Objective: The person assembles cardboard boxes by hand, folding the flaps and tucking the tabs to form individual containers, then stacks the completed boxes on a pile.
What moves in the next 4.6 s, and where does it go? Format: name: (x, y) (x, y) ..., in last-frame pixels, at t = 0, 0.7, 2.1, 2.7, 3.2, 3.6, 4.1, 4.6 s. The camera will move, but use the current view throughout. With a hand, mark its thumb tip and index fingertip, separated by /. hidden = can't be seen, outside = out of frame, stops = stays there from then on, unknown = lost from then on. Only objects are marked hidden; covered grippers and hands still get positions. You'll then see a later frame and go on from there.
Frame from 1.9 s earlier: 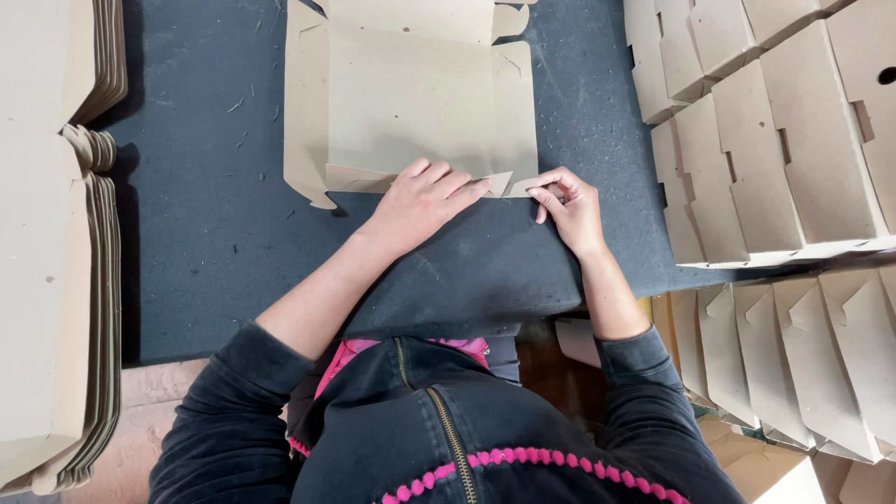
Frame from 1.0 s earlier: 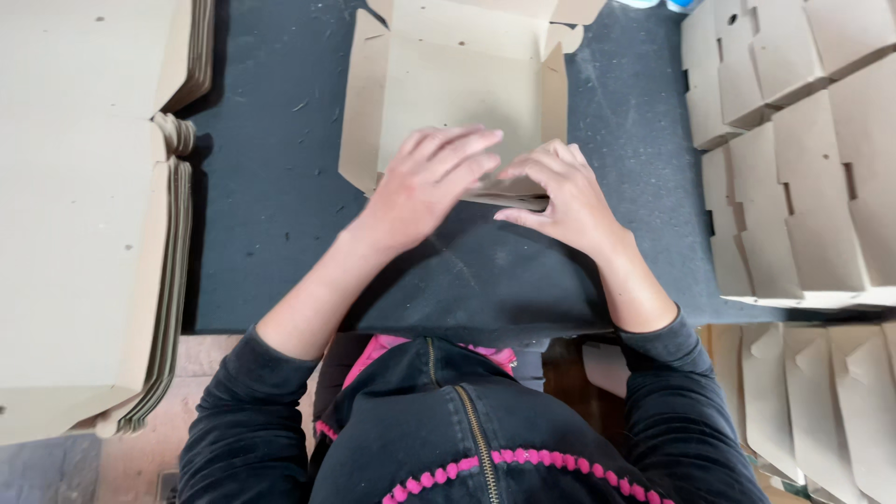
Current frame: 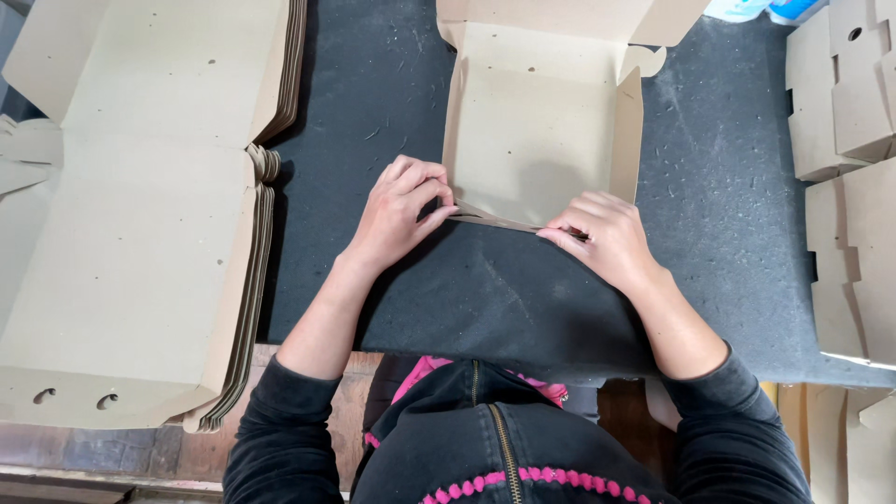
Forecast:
brown cardboard clamshell box: (539, 81) (544, 99) (578, 101) (562, 97) (539, 105) (484, 109) (476, 112) (484, 117)
left hand: (452, 205)/(445, 202) (572, 228)/(601, 223) (462, 161)/(461, 155) (463, 163)/(459, 166) (436, 155)/(428, 159) (445, 205)/(451, 173) (544, 181)/(541, 170) (545, 184)/(541, 181)
right hand: (542, 228)/(555, 232) (718, 144)/(700, 138) (559, 188)/(560, 196) (536, 170)/(544, 178) (548, 194)/(558, 189) (665, 217)/(695, 172) (712, 195)/(713, 193) (669, 200)/(667, 199)

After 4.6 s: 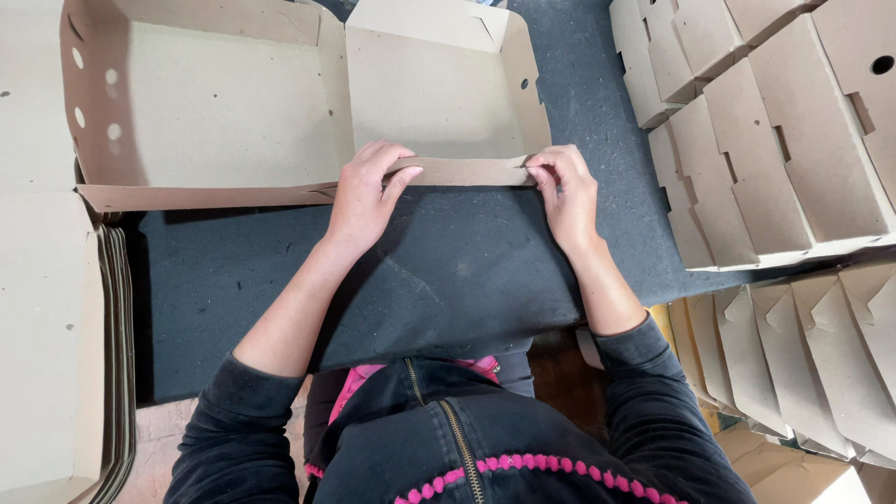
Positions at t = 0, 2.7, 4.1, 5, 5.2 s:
brown cardboard clamshell box: (343, 109) (253, 107) (367, 108) (386, 104) (384, 91)
left hand: (418, 167)/(415, 164) outside (374, 198)/(378, 177) (405, 161)/(406, 167) (403, 162)/(406, 167)
right hand: (535, 163)/(532, 162) (314, 362)/(271, 304) (497, 174)/(494, 186) (503, 172)/(496, 180) (506, 174)/(500, 180)

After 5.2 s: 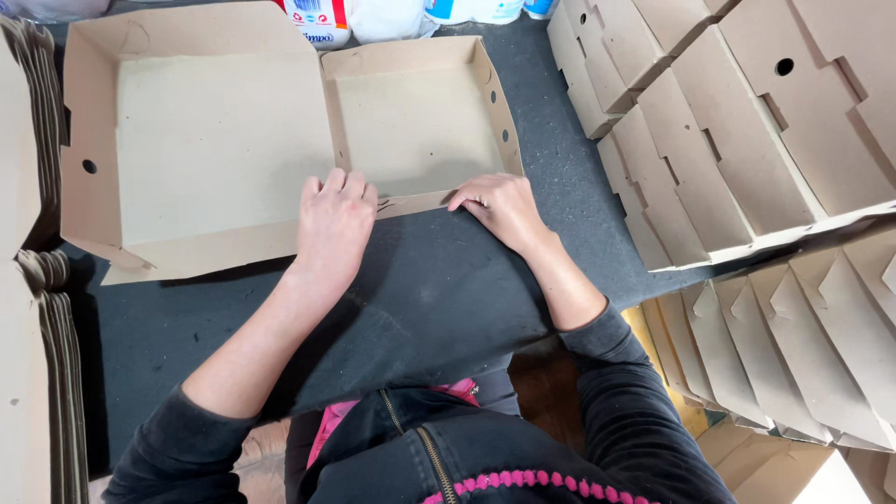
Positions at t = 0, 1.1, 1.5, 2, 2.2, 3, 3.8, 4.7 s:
brown cardboard clamshell box: (330, 133) (330, 158) (318, 155) (329, 145) (333, 147) (245, 200) (351, 138) (341, 140)
left hand: (358, 198)/(361, 203) (146, 289)/(137, 248) (145, 271)/(143, 263) (167, 256)/(156, 259) (187, 252)/(182, 257) (121, 107)/(1, 93) (291, 219)/(226, 126) (272, 204)/(261, 184)
right hand: (460, 200)/(453, 207) (366, 275)/(344, 239) (301, 232)/(302, 231) (314, 202)/(314, 200) (313, 210)/(311, 209) (500, 120)/(504, 92) (486, 150)/(453, 149) (448, 171)/(452, 131)

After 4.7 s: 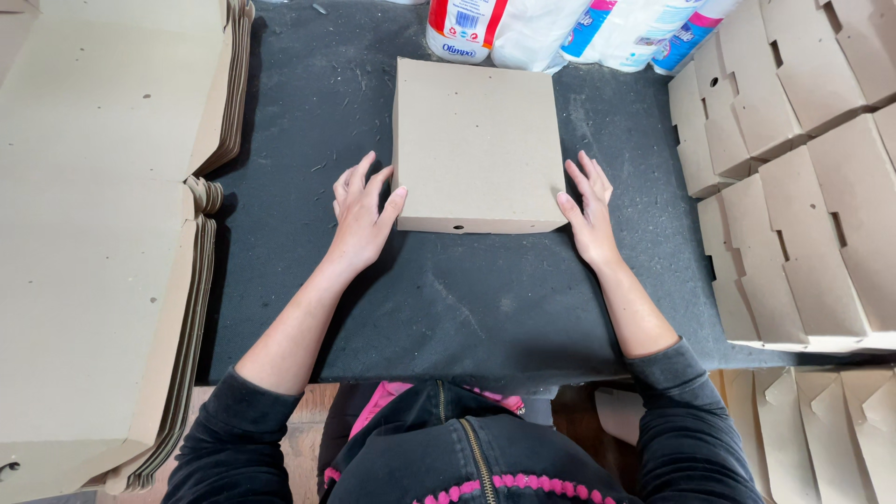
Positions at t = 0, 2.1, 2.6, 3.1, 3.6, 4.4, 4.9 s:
brown cardboard clamshell box: (477, 147) outside hidden hidden hidden hidden hidden
brown cardboard clamshell box: (87, 193) (87, 193) (87, 193) (87, 193) (86, 216) (83, 187) (168, 141)
left hand: (401, 189)/(391, 170) (377, 172)/(395, 159) (342, 360)/(353, 330) outside outside outside outside/(6, 411)
right hand: (559, 197)/(570, 161) outside (478, 243)/(461, 248) (208, 113)/(188, 87) (192, 117)/(220, 59) (225, 86)/(240, 77) outside

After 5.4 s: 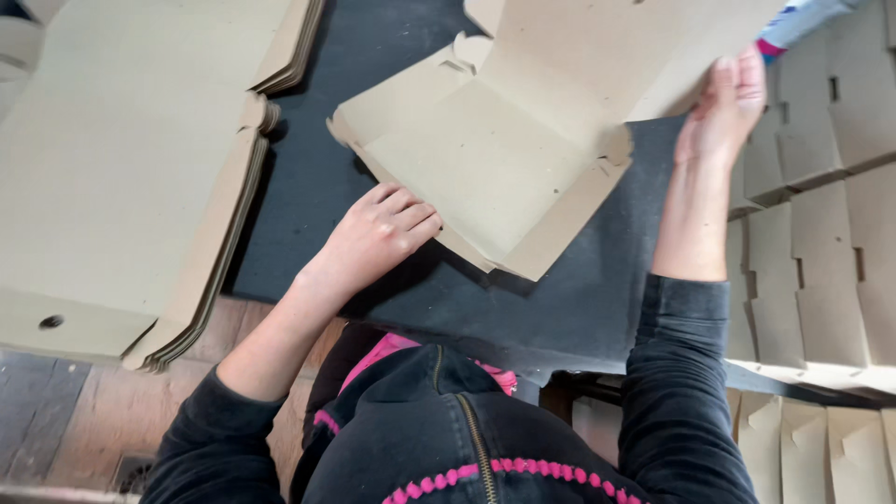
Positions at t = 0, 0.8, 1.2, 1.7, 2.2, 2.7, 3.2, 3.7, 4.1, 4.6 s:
brown cardboard clamshell box: (539, 105) (525, 99) (521, 111) (520, 114) (526, 101) (525, 103) (533, 105) (532, 107) (533, 116) (563, 128)
left hand: (425, 212)/(427, 226) (514, 224)/(517, 223) (521, 221)/(523, 222) (522, 214)/(527, 218) (508, 228)/(519, 223) (396, 186)/(400, 179) (444, 192)/(438, 191) (479, 208)/(480, 208) (469, 168)/(469, 152) (458, 181)/(453, 186)
right hand: (719, 52)/(726, 38) (639, 237)/(614, 211) (598, 254)/(598, 251) (567, 235)/(567, 229) (568, 237)/(579, 207) (565, 224)/(565, 226) (564, 226)/(565, 228) (638, 183)/(638, 175) (605, 138)/(625, 115) (632, 207)/(615, 204)

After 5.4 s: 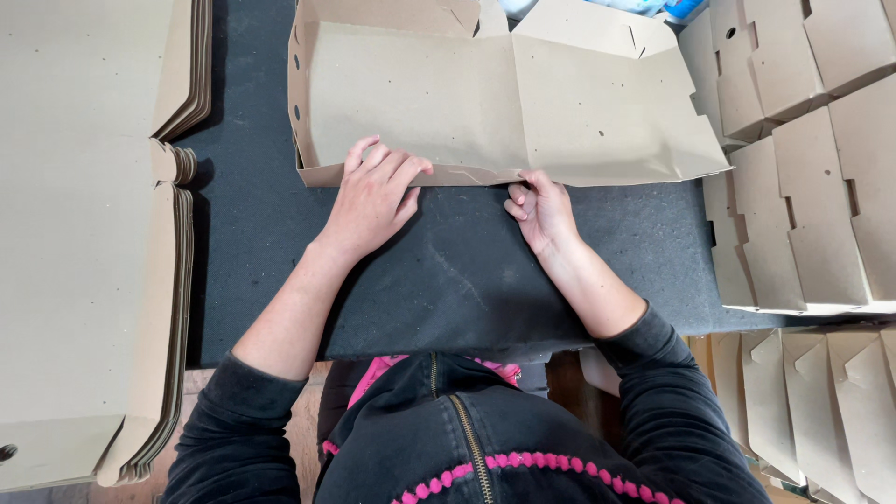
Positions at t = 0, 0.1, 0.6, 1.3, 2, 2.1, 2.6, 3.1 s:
brown cardboard clamshell box: (515, 105) (514, 103) (510, 95) (497, 94) (429, 126) (429, 122) (434, 118) (436, 114)
left hand: (414, 189)/(424, 173) (411, 185)/(424, 169) (412, 177)/(428, 171) (423, 178)/(427, 180) (354, 191)/(354, 200) (393, 210)/(388, 202) (503, 208)/(505, 193) (502, 194)/(501, 190)
right hand: (522, 170)/(524, 170) (522, 176)/(527, 172) (509, 168)/(508, 161) (481, 168)/(483, 173) (588, 214)/(601, 178) (605, 214)/(633, 163) (622, 222)/(626, 210) (618, 212)/(622, 213)

